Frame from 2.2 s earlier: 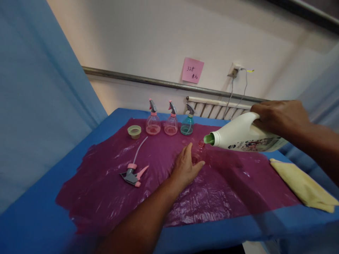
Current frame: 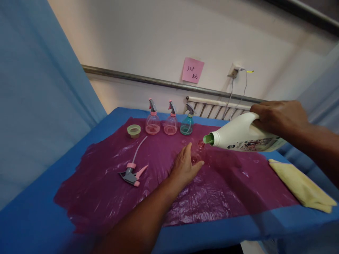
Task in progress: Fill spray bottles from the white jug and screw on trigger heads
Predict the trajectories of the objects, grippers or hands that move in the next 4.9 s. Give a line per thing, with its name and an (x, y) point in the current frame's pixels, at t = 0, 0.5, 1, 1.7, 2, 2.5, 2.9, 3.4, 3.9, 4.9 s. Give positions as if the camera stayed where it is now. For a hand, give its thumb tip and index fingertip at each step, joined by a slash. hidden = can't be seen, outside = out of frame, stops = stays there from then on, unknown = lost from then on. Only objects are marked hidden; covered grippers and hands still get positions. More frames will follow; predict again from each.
white jug with green spout: (247, 133) (247, 134) (247, 134) (247, 134) (247, 134) (247, 134) (247, 134) (247, 134) (247, 134) (240, 140)
right hand: (254, 117)/(256, 117) (255, 118)/(256, 117) (255, 118)/(257, 117) (254, 118)/(256, 118) (255, 118)/(257, 118) (256, 117)/(257, 117) (255, 117)/(257, 117) (255, 117)/(257, 118) (256, 118)/(258, 118) (255, 127)/(253, 129)

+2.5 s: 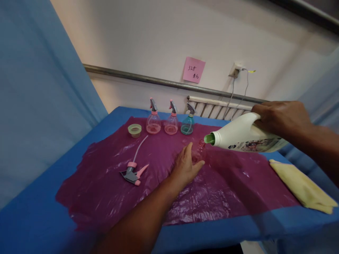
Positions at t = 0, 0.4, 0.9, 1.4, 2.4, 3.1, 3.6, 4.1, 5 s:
white jug with green spout: (248, 134) (248, 134) (248, 134) (248, 134) (241, 141) (242, 146) (248, 144) (258, 141) (258, 141)
grey and pink trigger head: (132, 175) (132, 175) (132, 175) (132, 175) (132, 175) (132, 175) (132, 175) (126, 184) (221, 113)
clear pink spray bottle: (198, 154) (197, 154) (197, 154) (198, 154) (197, 153) (194, 152) (197, 158) (194, 161) (194, 156)
left hand: (202, 162)/(192, 143) (201, 162)/(193, 143) (201, 162)/(193, 143) (202, 162)/(193, 143) (200, 160)/(191, 142) (198, 159)/(188, 141) (204, 167)/(191, 146) (201, 171)/(189, 148) (199, 162)/(190, 145)
right hand: (257, 117)/(258, 117) (256, 118)/(258, 118) (256, 117)/(258, 118) (257, 118)/(259, 118) (256, 128)/(254, 129) (255, 141)/(257, 141) unknown

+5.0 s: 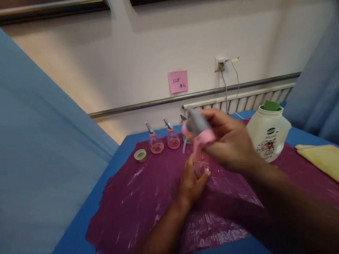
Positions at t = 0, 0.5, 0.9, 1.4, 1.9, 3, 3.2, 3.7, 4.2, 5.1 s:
grey and pink trigger head: (197, 128) (211, 122) (214, 122) (207, 147) (205, 149) (201, 148) (201, 148) (198, 146) stops
left hand: (207, 172)/(194, 155) (206, 172)/(192, 154) (209, 173)/(194, 154) (209, 173)/(196, 153) (210, 173)/(197, 153) (208, 172)/(198, 150) stops
right hand: (188, 137)/(188, 123) (203, 129)/(209, 123) (204, 130)/(211, 125) (202, 155)/(200, 150) (204, 158)/(199, 152) (203, 154)/(207, 151) (207, 150)/(202, 141) (202, 155)/(200, 142) stops

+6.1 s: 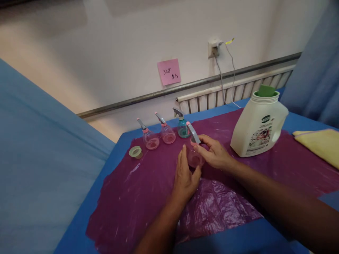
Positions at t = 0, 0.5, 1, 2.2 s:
left hand: (198, 166)/(185, 146) (195, 165)/(186, 148) (189, 162)/(179, 144) (187, 165)/(176, 144)
right hand: (194, 146)/(191, 143) (194, 143)/(192, 138) (202, 141)/(199, 129) (204, 158)/(195, 139)

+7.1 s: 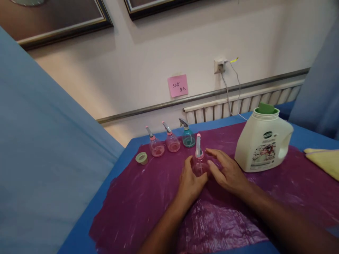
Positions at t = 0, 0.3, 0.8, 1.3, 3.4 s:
grey and pink trigger head: (199, 146) (199, 146) (201, 148) (199, 149) (208, 145)
right hand: (210, 163)/(204, 152) (205, 165)/(206, 154) (206, 161)/(209, 154) (196, 157)/(201, 154) (199, 151)/(204, 151)

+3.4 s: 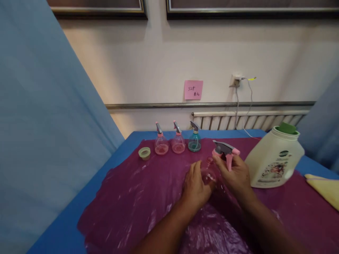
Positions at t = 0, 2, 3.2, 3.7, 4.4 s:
white jug with green spout: (275, 159) (275, 159) hidden (256, 148) (255, 156)
grey and pink trigger head: (225, 151) (136, 202) stops
clear pink spray bottle: (209, 174) (213, 175) (208, 170) (209, 170) (205, 167)
left hand: (214, 182)/(202, 162) (214, 181)/(209, 164) (213, 176)/(200, 157) (213, 177)/(202, 158) (211, 172)/(198, 156)
right hand: (215, 155)/(217, 156) (145, 194)/(132, 191) unknown

